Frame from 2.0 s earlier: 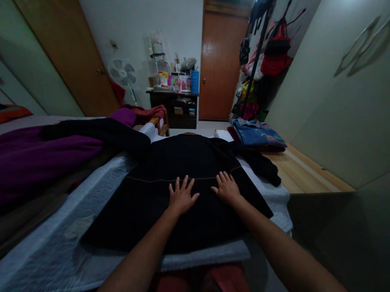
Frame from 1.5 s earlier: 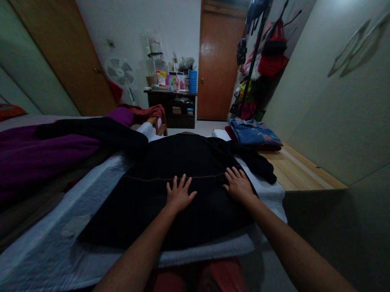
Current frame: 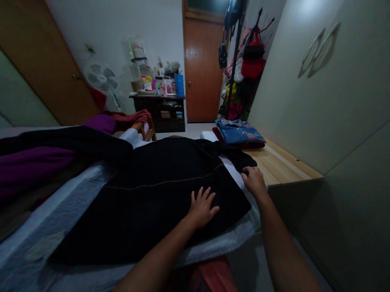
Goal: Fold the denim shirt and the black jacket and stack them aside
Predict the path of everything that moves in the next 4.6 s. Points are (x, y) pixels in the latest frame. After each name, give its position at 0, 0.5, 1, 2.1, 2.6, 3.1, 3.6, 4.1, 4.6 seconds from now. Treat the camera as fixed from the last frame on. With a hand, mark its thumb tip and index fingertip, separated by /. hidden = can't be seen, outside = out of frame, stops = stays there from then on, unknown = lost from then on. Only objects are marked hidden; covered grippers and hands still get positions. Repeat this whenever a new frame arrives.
black jacket: (171, 181) (174, 181) (176, 178) (172, 183) (165, 185) (161, 185) stops
left hand: (219, 208)/(215, 194) (220, 209)/(218, 192) (206, 166)/(207, 162) (173, 143)/(173, 140) (131, 163)/(135, 161) unknown
right hand: (243, 173)/(243, 170) (243, 168)/(244, 162) (232, 154)/(233, 143) (220, 192)/(211, 176) (190, 225)/(183, 204) (187, 222)/(185, 217) (208, 189)/(199, 180) (210, 188)/(203, 182) (207, 184)/(203, 184)

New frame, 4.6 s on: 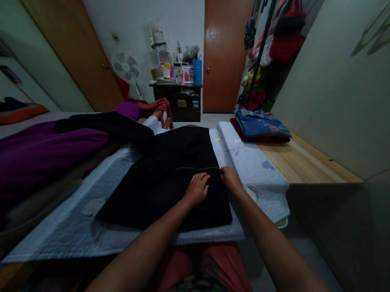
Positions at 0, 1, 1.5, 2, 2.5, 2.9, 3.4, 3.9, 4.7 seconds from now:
left hand: (207, 186)/(212, 178) (206, 186)/(211, 180) (209, 209)/(213, 195) (182, 171)/(183, 162) (184, 157)/(184, 156) (180, 153)/(183, 151) (181, 152)/(184, 146) (181, 155)/(183, 149) (173, 152)/(175, 152)
right hand: (223, 175)/(219, 174) (217, 168)/(220, 166) (212, 177)/(213, 168) (205, 162)/(204, 162) (196, 148)/(199, 149) (209, 131)/(207, 130) (207, 131)/(207, 131) (207, 133)/(207, 132) (200, 141)/(201, 137)

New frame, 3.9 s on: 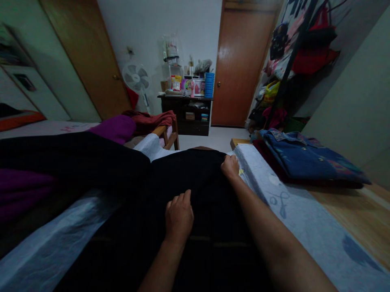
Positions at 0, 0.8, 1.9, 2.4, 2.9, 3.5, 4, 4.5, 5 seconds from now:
black jacket: (186, 225) (184, 228) (176, 241) (169, 264) (180, 254) (185, 234) (183, 233) (182, 233) (183, 236)
left hand: (187, 204)/(190, 192) (173, 203)/(177, 198) (172, 254)/(159, 215) outside/(164, 250) (194, 285)/(188, 257) (195, 200)/(193, 206) (190, 206)/(190, 211) (197, 218)/(193, 203) (183, 217)/(190, 211)
right hand: (225, 162)/(225, 159) (215, 174)/(216, 167) (212, 202)/(219, 191) (220, 249)/(221, 223) (250, 266)/(249, 241) (219, 177)/(221, 174) unknown

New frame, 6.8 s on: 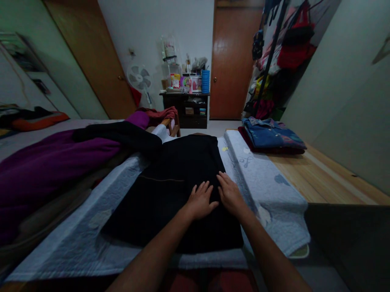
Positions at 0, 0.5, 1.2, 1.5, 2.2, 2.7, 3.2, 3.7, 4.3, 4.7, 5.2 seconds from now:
left hand: (218, 205)/(215, 187) (217, 194)/(216, 187) (222, 188)/(221, 175) (222, 189)/(221, 175) (207, 173)/(203, 163) (208, 174)/(202, 163) unknown
right hand: (221, 188)/(216, 177) (223, 201)/(219, 188) (228, 183)/(229, 178) (230, 184)/(229, 178) (202, 157)/(204, 152) (200, 151)/(204, 145) (200, 150)/(203, 144) (202, 153)/(202, 152) (203, 179)/(206, 169) (209, 202)/(210, 186) (211, 202)/(212, 187)

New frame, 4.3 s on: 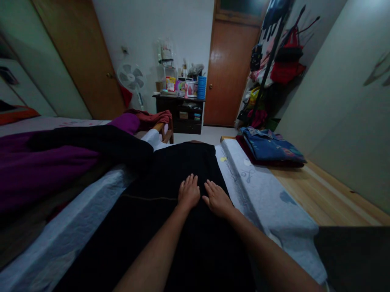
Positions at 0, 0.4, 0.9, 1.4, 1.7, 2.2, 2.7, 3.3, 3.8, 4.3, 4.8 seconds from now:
left hand: (198, 187)/(196, 177) (198, 187)/(197, 177) (209, 239)/(203, 213) (201, 236)/(200, 213) (195, 236)/(192, 218) (195, 230)/(194, 211) (192, 232)/(194, 214) (136, 166)/(128, 157) (133, 155)/(120, 145) (153, 165)/(156, 161) (167, 190)/(169, 188)
right hand: (202, 198)/(204, 184) (211, 229)/(211, 206) (213, 230)/(212, 208) (208, 237)/(207, 217) (214, 233)/(215, 220) (195, 208)/(196, 194) (199, 210)/(196, 195) (200, 194)/(195, 192) (197, 192)/(191, 191) (196, 191)/(191, 190) (197, 184)/(196, 178)

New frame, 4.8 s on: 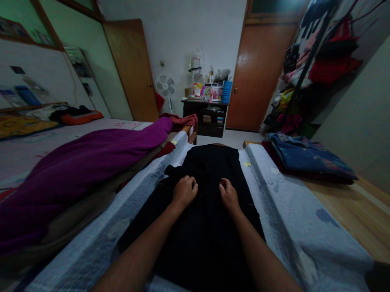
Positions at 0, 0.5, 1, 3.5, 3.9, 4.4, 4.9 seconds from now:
black jacket: (200, 195) (200, 197) (200, 200) (220, 201) (217, 202) (218, 202) (220, 204)
left hand: (195, 185)/(196, 184) (186, 181)/(187, 180) (219, 216)/(223, 201) (200, 229)/(201, 211) (183, 205)/(185, 195) (186, 197)/(183, 188) (242, 275)/(235, 230)
right hand: (221, 184)/(220, 179) (216, 185)/(214, 186) (236, 188)/(228, 193) (293, 182)/(296, 172) (217, 210)/(213, 197) (207, 226)/(207, 208) (250, 231)/(251, 214)

